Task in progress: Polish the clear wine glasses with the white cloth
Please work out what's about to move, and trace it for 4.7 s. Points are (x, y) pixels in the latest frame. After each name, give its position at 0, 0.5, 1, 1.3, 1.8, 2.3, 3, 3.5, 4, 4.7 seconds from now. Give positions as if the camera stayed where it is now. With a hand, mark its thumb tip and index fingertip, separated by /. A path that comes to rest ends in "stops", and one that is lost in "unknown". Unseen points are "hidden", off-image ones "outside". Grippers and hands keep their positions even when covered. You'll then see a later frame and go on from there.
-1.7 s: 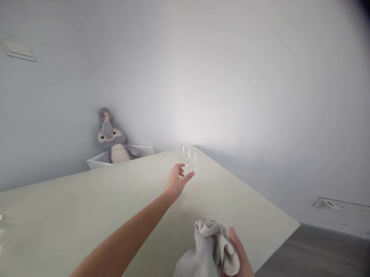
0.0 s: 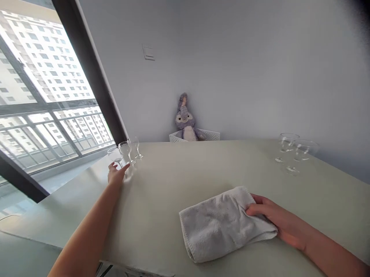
white cloth: (224, 223) (220, 223) (238, 191) (242, 177) (239, 193) (236, 196) (242, 194) (244, 197) (257, 179) (240, 195)
clear wine glass: (116, 158) (114, 157) (175, 151) (218, 174) (220, 191) (219, 187) (219, 188) (223, 193) (211, 179) (225, 192)
left hand: (129, 166)/(116, 163) (123, 164)/(117, 158) (171, 161)/(172, 158) (202, 178)/(209, 169) (205, 189)/(209, 186) (197, 183)/(211, 177) (205, 188)/(210, 185) (205, 189)/(213, 187) (200, 184)/(199, 187) (208, 189)/(212, 186)
right hand: (246, 210)/(238, 196) (240, 199)/(236, 199) (259, 178)/(257, 184) (238, 178)/(238, 191) (232, 195)/(224, 202) (242, 177)/(233, 197) (251, 172)/(236, 191) (239, 191)/(234, 202) (264, 171)/(239, 169) (238, 176)/(229, 185)

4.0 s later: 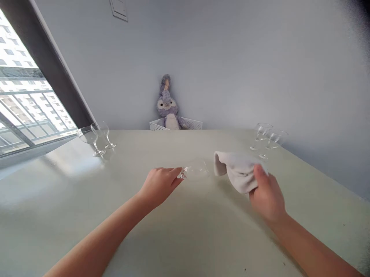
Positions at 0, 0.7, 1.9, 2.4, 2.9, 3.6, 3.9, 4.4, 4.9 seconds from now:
white cloth: (238, 169) (220, 186) (213, 181) (229, 205) (219, 201) (207, 196) (200, 198) (204, 202) (205, 206)
clear wine glass: (191, 171) (204, 185) (202, 184) (185, 161) (185, 157) (195, 167) (189, 169) (191, 175) (194, 179)
left hand: (179, 177)/(178, 180) (187, 182)/(192, 178) (189, 185)/(191, 183) (178, 171)/(174, 176) (185, 165)/(193, 160) (190, 178)/(205, 173) (185, 165)/(190, 156) (185, 169)/(192, 157) (190, 175)/(195, 159)
right hand: (246, 161)/(221, 158) (219, 166)/(210, 176) (215, 172)/(214, 189) (219, 170)/(206, 181) unknown

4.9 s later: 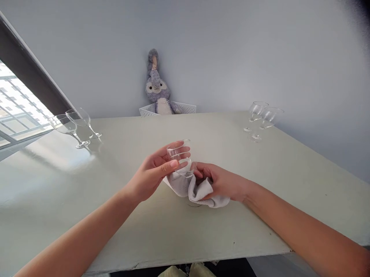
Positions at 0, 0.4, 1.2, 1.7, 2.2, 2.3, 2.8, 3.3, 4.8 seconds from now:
white cloth: (195, 189) (206, 170) (194, 191) (196, 192) (193, 176) (198, 181) (228, 171) (252, 193) (328, 206)
clear wine glass: (182, 163) (172, 150) (182, 159) (183, 158) (164, 144) (169, 149) (189, 156) hidden (304, 124)
left hand: (177, 160)/(184, 143) (158, 140)/(169, 132) (167, 146)/(183, 150) (168, 145)/(183, 148) (157, 141)/(159, 141) (161, 142)/(167, 146) (175, 145)/(183, 152) (354, 149)/(307, 95) (308, 134)/(283, 124)
right hand: (198, 200)/(204, 179) (201, 164)/(210, 166) (205, 184)/(190, 171) (200, 176)/(197, 175) (197, 176)/(179, 166) (201, 173)/(186, 171) (228, 145)/(226, 165) (283, 153)/(269, 176) (356, 192)/(326, 191)

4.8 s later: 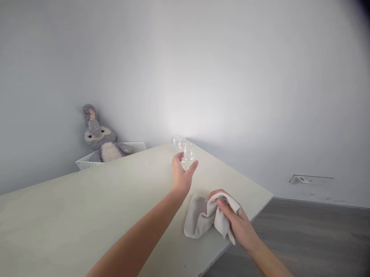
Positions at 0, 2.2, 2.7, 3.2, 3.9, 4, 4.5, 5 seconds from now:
white cloth: (210, 215) hidden hidden (115, 221) (94, 227) (93, 231) (116, 217) (91, 238)
clear wine glass: hidden outside outside (63, 216) (93, 232) (95, 228) (90, 238) (93, 232)
left hand: (195, 161)/(185, 156) outside outside (84, 213)/(95, 204) (81, 236)/(95, 219) (81, 236)/(95, 218) (75, 240)/(88, 232) (77, 238)/(89, 228)

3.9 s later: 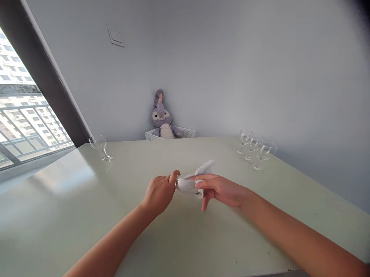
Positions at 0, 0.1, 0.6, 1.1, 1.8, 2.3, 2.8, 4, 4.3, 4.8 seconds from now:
white cloth: (194, 179) (195, 182) (203, 180) (200, 186) (203, 178) (204, 180) (199, 182) (191, 180) (196, 191) (202, 176)
clear wine glass: (186, 183) (186, 181) (186, 185) (187, 183) (187, 185) (182, 181) (187, 188) (192, 184) (192, 183) (169, 165)
left hand: (169, 183)/(177, 175) (169, 182)/(177, 174) (168, 183)/(174, 182) (169, 182)/(173, 180) (168, 183)/(172, 181) (164, 183)/(168, 182) (170, 185)/(173, 184) (173, 184)/(174, 189) (172, 182)/(174, 188) (158, 172)/(157, 178)
right hand: (196, 183)/(184, 183) (200, 185)/(185, 177) (201, 201)/(183, 195) (205, 195)/(195, 184) (200, 198)/(192, 200) (191, 208)/(179, 180) (209, 195)/(196, 192) (194, 165)/(187, 176) (200, 176)/(193, 178) (214, 168)/(201, 167)

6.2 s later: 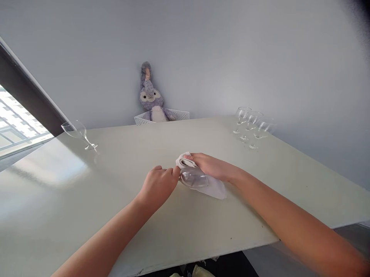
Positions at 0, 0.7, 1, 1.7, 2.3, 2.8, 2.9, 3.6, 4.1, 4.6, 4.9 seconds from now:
white cloth: (202, 177) (190, 151) (174, 171) (179, 185) (179, 174) (175, 160) (180, 154) (183, 176) (199, 167) (179, 178) (174, 187)
clear wine glass: (191, 178) (145, 146) (151, 150) (166, 159) (160, 154) (150, 151) (148, 151) (145, 151) (145, 152) (151, 153) (155, 159)
left hand: (166, 177)/(170, 182) (150, 146)/(152, 138) unknown
right hand: (185, 154)/(185, 172) (206, 135)/(195, 138) (191, 150)/(175, 165) (173, 176)/(176, 182) (180, 163)/(176, 173) (187, 154)/(179, 153) (194, 146)/(187, 148) (190, 206)/(184, 177) (201, 153)/(201, 153) (186, 174)/(172, 167) (168, 196)/(164, 175)

